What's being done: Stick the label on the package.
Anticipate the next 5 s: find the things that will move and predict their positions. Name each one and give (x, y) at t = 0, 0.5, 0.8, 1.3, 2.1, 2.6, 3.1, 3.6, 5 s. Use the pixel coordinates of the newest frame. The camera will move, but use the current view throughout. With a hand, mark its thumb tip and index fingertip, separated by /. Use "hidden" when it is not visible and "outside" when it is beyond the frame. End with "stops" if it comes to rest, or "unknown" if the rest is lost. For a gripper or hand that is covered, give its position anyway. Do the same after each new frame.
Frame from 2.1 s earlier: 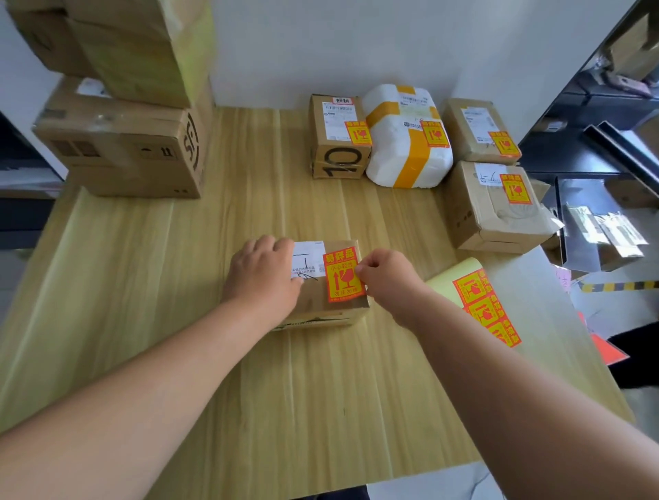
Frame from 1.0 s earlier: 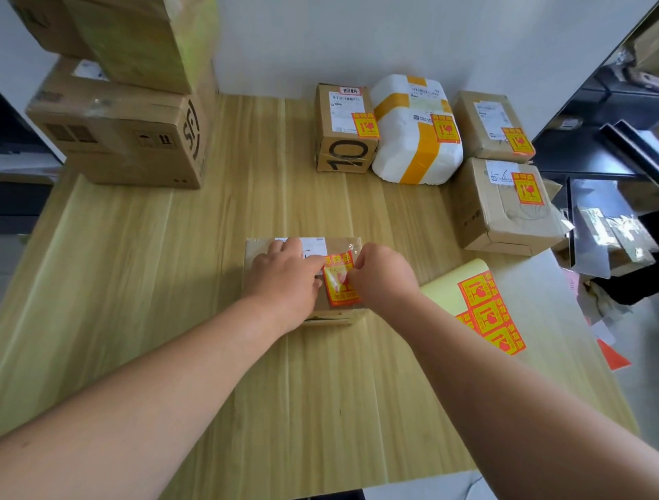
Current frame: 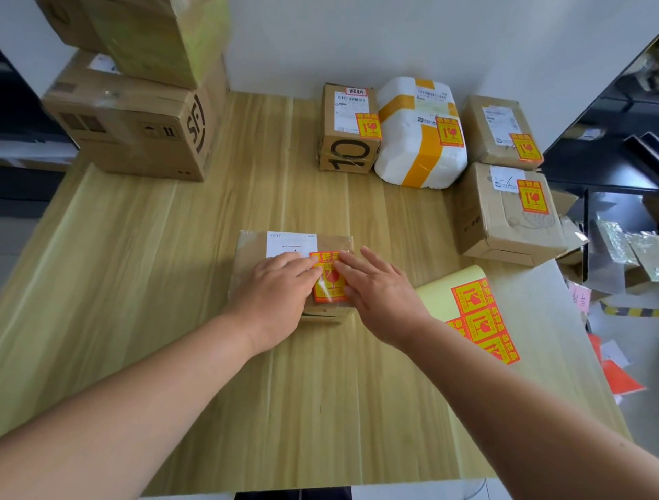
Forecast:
flat cardboard box with small white label: (293, 270) (293, 270) (293, 270) (293, 270) (293, 270) (308, 270) (295, 187) (282, 162) (265, 116)
left hand: (302, 286)/(308, 280) (302, 319)/(311, 308) (301, 327)/(312, 311) (295, 338)/(304, 317) (313, 293)/(317, 257) (272, 282)/(261, 275) (251, 188)/(234, 165) (265, 141)/(209, 118) (274, 152)/(262, 124)
right hand: (345, 283)/(334, 257) (348, 310)/(336, 286) (353, 321)/(341, 293) (353, 346)/(347, 309) (340, 300)/(347, 257) (351, 299)/(349, 286) (326, 217)/(331, 205) (300, 199)/(304, 182) (292, 134)/(295, 106)

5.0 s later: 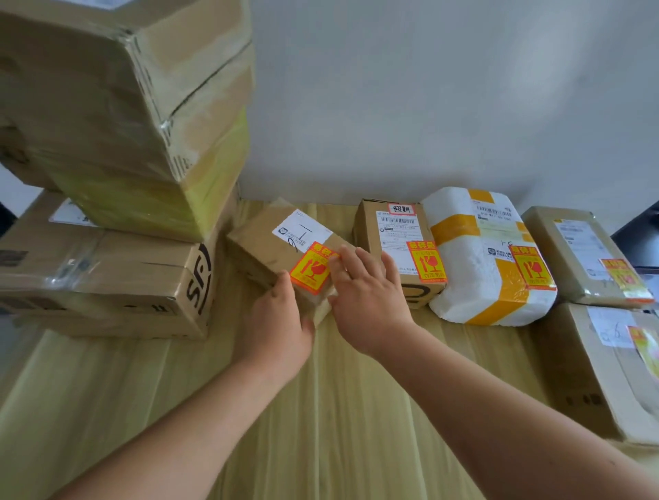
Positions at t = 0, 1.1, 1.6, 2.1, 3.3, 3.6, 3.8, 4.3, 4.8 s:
flat cardboard box with small white label: (291, 256) (311, 222) (310, 221) (307, 235) stops
cardboard box marked 1-8: (129, 82) (129, 82) (129, 82) (129, 82) (174, 21) (309, 111) (398, 269) outside outside
left hand: (306, 311)/(288, 269) (289, 260)/(291, 211) (312, 267)/(298, 203) (165, 122)/outside outside (241, 141)/outside (387, 415)/(264, 265) outside outside
right hand: (331, 287)/(332, 246) (342, 248)/(337, 211) (340, 255)/(333, 209) (215, 154)/(245, 81) (160, 71)/(195, 14) (334, 209)/(367, 107) (476, 459)/(510, 310) outside outside

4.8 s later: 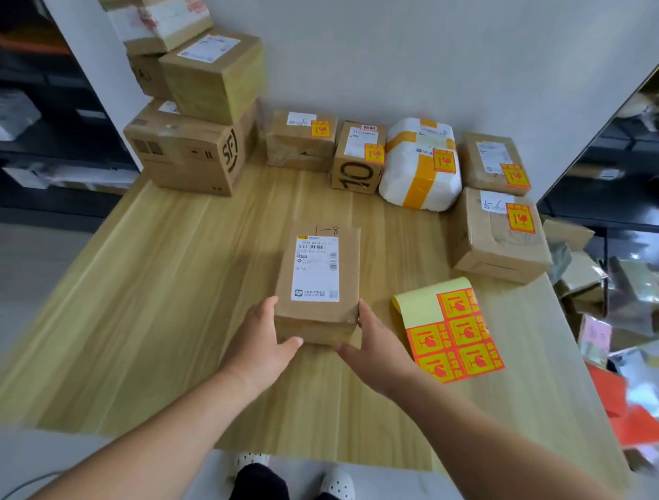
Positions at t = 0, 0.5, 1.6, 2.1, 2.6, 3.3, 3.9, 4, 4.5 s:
yellow sheet of fragile stickers: (449, 330) (449, 330) (445, 331) (457, 330) (430, 323) (421, 322) (415, 300) (417, 297) (438, 275)
red and yellow fragile sticker: (458, 303) (458, 303) (458, 303) (458, 304) hidden hidden (443, 257) (447, 255) (475, 244)
left hand: (299, 336)/(274, 293) (375, 306)/(369, 269) (427, 316)/(397, 307) (468, 253)/(480, 255) (454, 259)/(463, 265) (442, 264)/(453, 266) (416, 251)/(435, 248) (416, 250)/(433, 247) (418, 255)/(426, 253)
right hand: (333, 343)/(344, 302) (399, 312)/(408, 291) (496, 296)/(489, 300) (496, 283)/(501, 291) (450, 263)/(454, 259) (457, 256)/(447, 269) (480, 257)/(466, 257) (485, 258)/(471, 256) (519, 245)/(508, 237)

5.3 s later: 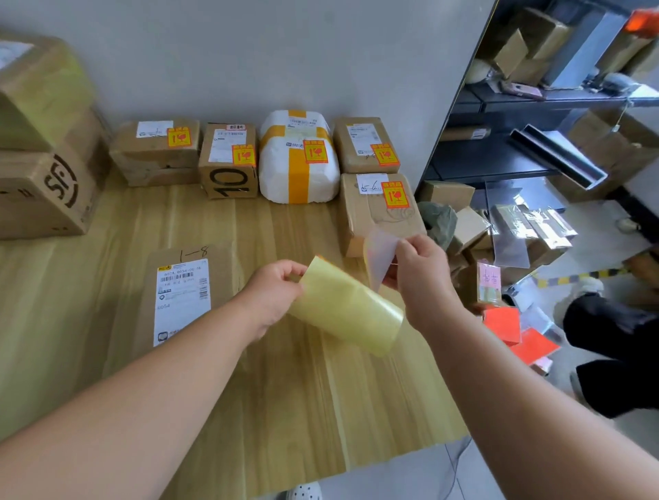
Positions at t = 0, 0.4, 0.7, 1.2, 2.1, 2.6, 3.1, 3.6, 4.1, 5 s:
yellow sheet of fragile stickers: (347, 306) (326, 325) (317, 310) stops
red and yellow fragile sticker: (380, 257) (324, 281) (281, 277) (199, 282) (177, 328) (170, 335) (175, 335) (175, 334) (175, 335) (170, 334)
left hand: (303, 287)/(315, 274) (306, 293)/(304, 278) (285, 297)/(273, 285) (182, 282)/(175, 281) (126, 319)/(127, 313) (130, 330)/(135, 318) (143, 329)/(152, 307) (147, 333)/(151, 306) (152, 346)/(151, 311) (133, 358)/(141, 312)
right hand: (400, 246)/(388, 250) (337, 268)/(327, 277) (291, 279)/(278, 279) (224, 274)/(227, 282) (191, 324)/(186, 332) (182, 325)/(186, 323) (179, 324)/(182, 325) (171, 317)/(179, 311) (167, 340)/(183, 313) (177, 354)/(191, 320)

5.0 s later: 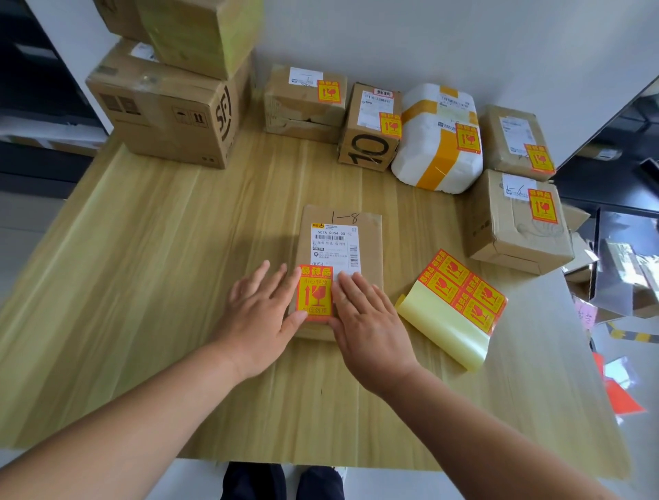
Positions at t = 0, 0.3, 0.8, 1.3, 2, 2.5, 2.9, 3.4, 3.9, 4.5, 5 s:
cardboard box marked 1-8: (338, 270) (338, 270) (338, 270) (337, 273) (397, 225) (443, 218) (448, 213) (451, 207) stops
red and yellow fragile sticker: (315, 292) (314, 291) (313, 292) (444, 215) stops
left hand: (306, 310)/(298, 263) (307, 298)/(309, 253) (303, 314)/(298, 268) (300, 303)/(277, 278) (369, 244)/(373, 241) (425, 226)/(425, 223) (435, 225)/(416, 208) (411, 219)/(401, 167) (282, 124)/(263, 52) outside outside
right hand: (332, 315)/(339, 284) (318, 310)/(328, 280) (325, 334)/(328, 297) (343, 322)/(382, 275) (412, 272)/(443, 225) (459, 254)/(487, 217) (463, 247)/(489, 215) (439, 226)/(455, 190) (339, 145)/(357, 98) outside outside

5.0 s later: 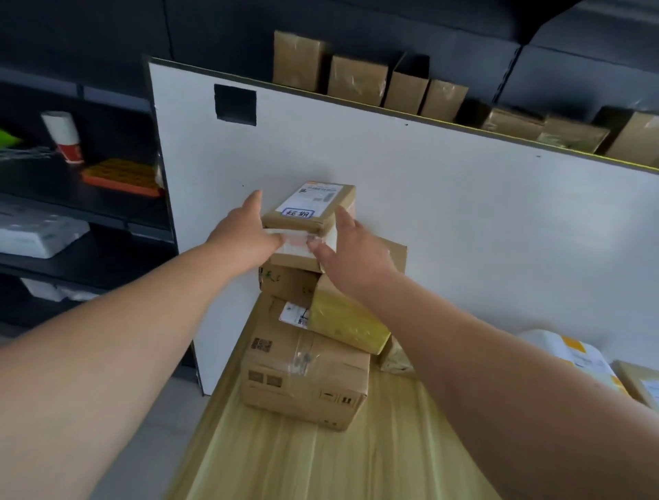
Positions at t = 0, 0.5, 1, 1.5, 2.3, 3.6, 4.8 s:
small cardboard box with white tape: (309, 222) (316, 221) (433, 315) outside outside outside outside
left hand: (287, 234)/(257, 184) (293, 218)/(289, 198) (436, 348)/(425, 306) outside outside outside outside
right hand: (311, 236)/(339, 201) (338, 228)/(351, 202) (491, 354)/(499, 312) outside outside outside outside

